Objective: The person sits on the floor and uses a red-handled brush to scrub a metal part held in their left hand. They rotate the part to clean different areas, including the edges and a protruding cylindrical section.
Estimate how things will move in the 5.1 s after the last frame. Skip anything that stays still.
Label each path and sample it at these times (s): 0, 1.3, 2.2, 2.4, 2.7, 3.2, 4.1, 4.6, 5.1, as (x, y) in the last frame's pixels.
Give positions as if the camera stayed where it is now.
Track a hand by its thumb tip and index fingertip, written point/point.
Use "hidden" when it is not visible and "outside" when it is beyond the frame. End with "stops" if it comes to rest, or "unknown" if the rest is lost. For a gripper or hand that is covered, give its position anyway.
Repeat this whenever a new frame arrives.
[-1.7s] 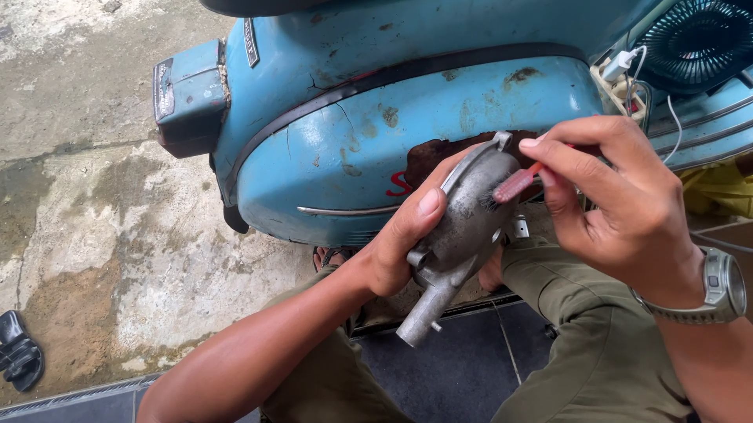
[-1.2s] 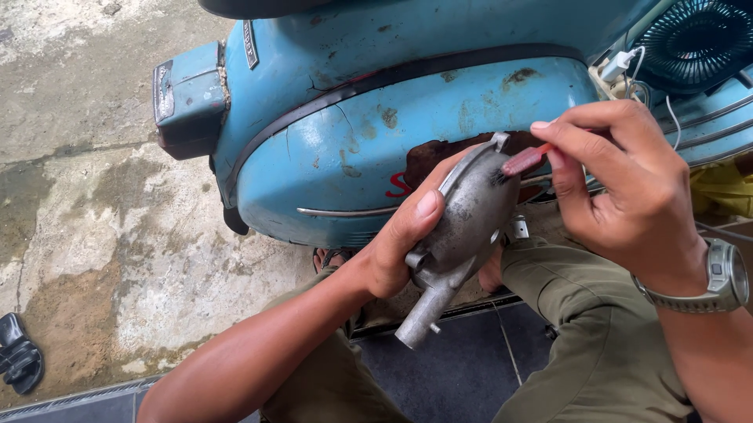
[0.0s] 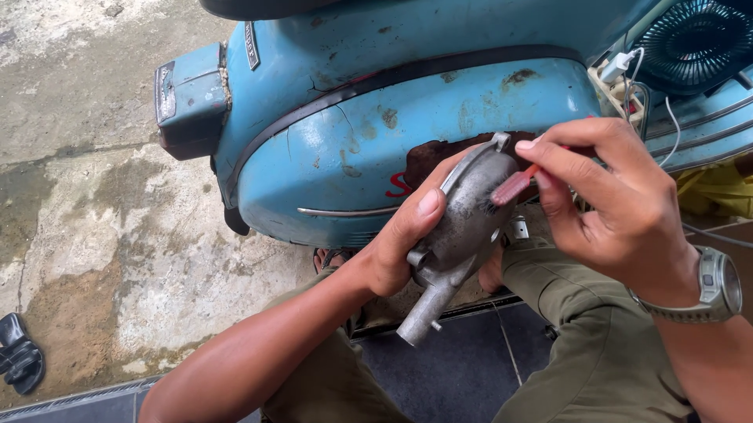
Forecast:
small red-handled brush: (544, 163) (547, 162) (551, 157) (559, 144) (558, 145) (549, 161) (553, 155) (549, 161) (559, 145)
right hand: (541, 168)/(522, 145) (546, 167)/(527, 145) (552, 163)/(531, 139) (560, 147)/(540, 126) (560, 148)/(540, 126) (550, 162)/(528, 143) (552, 156)/(535, 136) (549, 164)/(530, 143) (560, 150)/(541, 127)

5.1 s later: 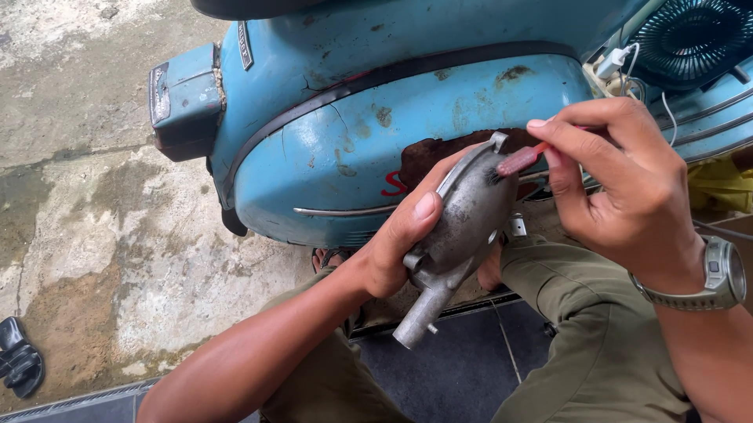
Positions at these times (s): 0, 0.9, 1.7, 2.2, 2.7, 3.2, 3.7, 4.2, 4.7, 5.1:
gray domed metal engine cover with tube: (459, 230) (459, 232) (462, 229) (461, 232) (462, 233) (465, 231) (453, 241) (447, 275) (448, 288) (436, 300)
small red-handled brush: (553, 142) (550, 143) (544, 159) (546, 156) (554, 143) (535, 168) (530, 165) (507, 198) (525, 199) (505, 215)
left hand: (436, 204)/(501, 146) (435, 204)/(508, 149) (436, 200)/(507, 147) (438, 203)/(507, 145) (434, 202)/(498, 151) (444, 204)/(504, 148) (434, 218)/(485, 160) (426, 259)/(475, 175) (432, 279)/(478, 183) (414, 298)/(465, 192)
right hand: (554, 146)/(534, 124) (552, 148)/(532, 126) (543, 162)/(523, 141) (547, 160)/(527, 139) (554, 147)/(534, 125) (533, 174)/(516, 149) (534, 170)/(519, 147) (517, 203)/(489, 176) (546, 200)/(511, 179) (532, 216)/(489, 195)

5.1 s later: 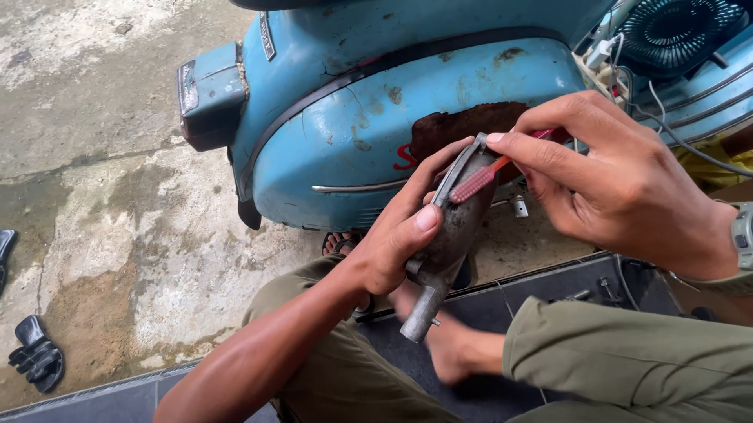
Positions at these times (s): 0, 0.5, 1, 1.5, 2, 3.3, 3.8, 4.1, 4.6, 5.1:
gray domed metal engine cover with tube: (452, 229) (441, 222) (457, 206) (446, 209) (436, 202) (468, 181) (453, 190) (446, 187) (450, 183) (457, 183)
small red-handled brush: (508, 156) (508, 151) (514, 150) (504, 161) (501, 150) (515, 157) (504, 181) (494, 185) (503, 172) (506, 185)
left hand: (435, 213)/(472, 143) (431, 209)/(457, 142) (454, 187)/(470, 132) (438, 192)/(459, 134) (426, 181)/(448, 129) (463, 155)/(481, 122) (445, 158)/(467, 130) (435, 158)/(459, 127) (436, 150)/(459, 125) (448, 155)/(465, 120)
right hand: (532, 156)/(494, 138) (515, 153)/(507, 146) (516, 159)/(510, 150) (498, 162)/(496, 151) (498, 153)/(495, 139) (517, 169)/(518, 143) (507, 184)/(506, 162) (498, 193)/(497, 168) (508, 178)/(506, 156) (511, 190)/(509, 167)

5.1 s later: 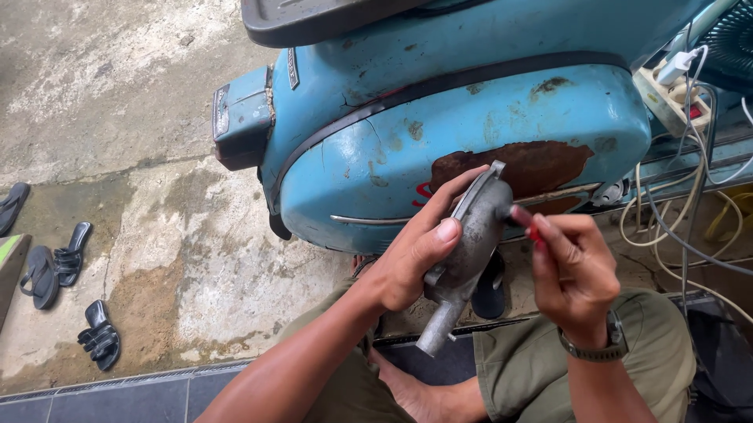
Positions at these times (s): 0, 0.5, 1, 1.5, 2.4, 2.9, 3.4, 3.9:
gray domed metal engine cover with tube: (471, 247) (473, 250) (478, 254) (481, 256) (486, 260) stops
small red-handled brush: (538, 237) (551, 235) (558, 223) (555, 233) (560, 231) (569, 231) (570, 229) (566, 234)
left hand: (456, 225)/(489, 169) (458, 230)/(488, 170) (466, 236)/(493, 173) (471, 242)/(494, 172) (477, 249)/(499, 175) stops
right hand: (544, 242)/(542, 218) (553, 240)/(558, 220) (562, 228)/(562, 214) (558, 237)/(558, 220) (561, 237)/(565, 219) (572, 238)/(574, 220) stops

